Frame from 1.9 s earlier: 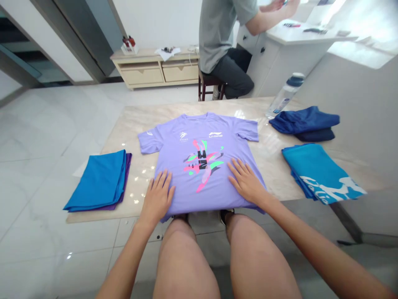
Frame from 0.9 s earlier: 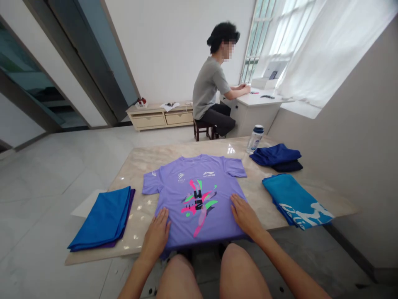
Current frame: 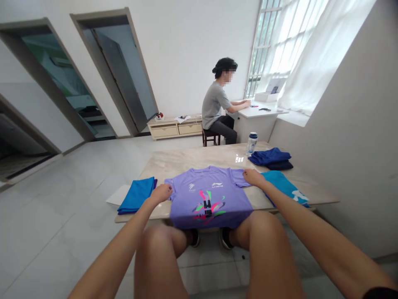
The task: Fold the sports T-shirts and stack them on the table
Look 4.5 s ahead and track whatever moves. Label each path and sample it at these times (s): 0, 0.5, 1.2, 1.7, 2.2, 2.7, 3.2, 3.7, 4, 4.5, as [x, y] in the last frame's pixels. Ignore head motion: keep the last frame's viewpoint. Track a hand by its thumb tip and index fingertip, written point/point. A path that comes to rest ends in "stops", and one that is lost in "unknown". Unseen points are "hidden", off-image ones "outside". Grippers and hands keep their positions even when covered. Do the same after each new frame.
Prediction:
lavender printed T-shirt: [208, 197] [205, 204] [206, 204] [205, 203] [207, 204] [207, 204] [209, 204] [208, 204] [208, 207] [206, 187]
left hand: [172, 192]/[173, 193] [171, 194]/[171, 192] [160, 195]/[154, 195] [165, 195]/[161, 198] [176, 182]/[175, 181] [191, 191]/[193, 187] [194, 199]/[193, 189] [181, 180]/[178, 176] [185, 181]/[182, 181] [176, 144]/[174, 147]
right hand: [245, 176]/[243, 177] [245, 180]/[253, 181] [233, 173]/[235, 172] [225, 176]/[227, 178] [228, 179]/[227, 182] [224, 190]/[222, 186] [222, 187]/[221, 188] [228, 175]/[228, 173] [224, 176]/[226, 177] [222, 141]/[222, 142]

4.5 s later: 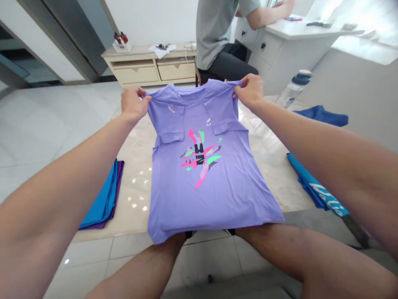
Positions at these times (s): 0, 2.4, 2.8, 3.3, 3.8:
lavender printed T-shirt: [202, 162] hidden [205, 189] [194, 199] [184, 196]
right hand: [239, 87]/[238, 90] [286, 176]/[280, 177] [260, 166]/[265, 174] [238, 158]/[241, 159] [191, 158]/[200, 148]

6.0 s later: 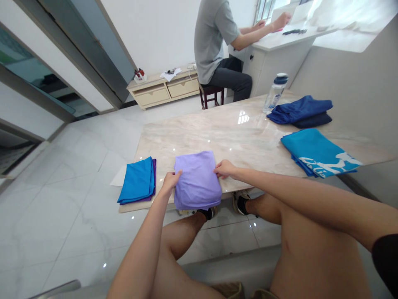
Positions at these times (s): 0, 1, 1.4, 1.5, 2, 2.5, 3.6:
lavender printed T-shirt: [197, 179] [201, 157] [201, 156] [197, 151] [196, 157] [202, 165] hidden
left hand: [183, 171]/[181, 176] [184, 150]/[181, 153] [180, 153]/[172, 149] [174, 151]/[162, 144] [171, 159]/[163, 148] [176, 155]/[171, 162] unknown
right hand: [212, 173]/[214, 173] [217, 134]/[221, 137] [221, 130]/[225, 127] [222, 130]/[224, 121] [219, 133]/[219, 126] [215, 134]/[222, 134] [222, 148]/[227, 154]

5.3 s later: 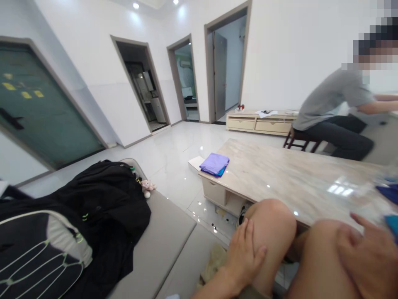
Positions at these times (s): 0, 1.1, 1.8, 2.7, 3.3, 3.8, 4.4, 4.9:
left hand: [264, 250]/[255, 221] [246, 249]/[254, 230] [248, 248]/[251, 233] [247, 250]/[250, 232] [249, 253]/[250, 232] [246, 250]/[242, 227] stops

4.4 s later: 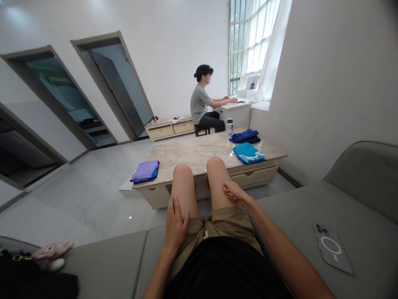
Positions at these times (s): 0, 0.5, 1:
right hand: [223, 182]/[229, 189] [233, 181]/[242, 193] [223, 183]/[231, 189]

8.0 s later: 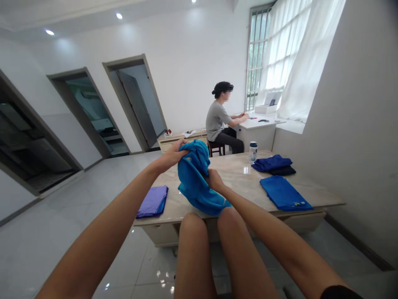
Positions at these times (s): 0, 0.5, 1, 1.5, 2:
turquoise T-shirt with white print: [198, 179] [199, 170] [204, 168] [203, 169] [213, 176]
left hand: [193, 151]/[189, 149] [169, 145]/[169, 141] [167, 137]/[167, 132] [142, 150]/[151, 144] [135, 150]/[140, 147]

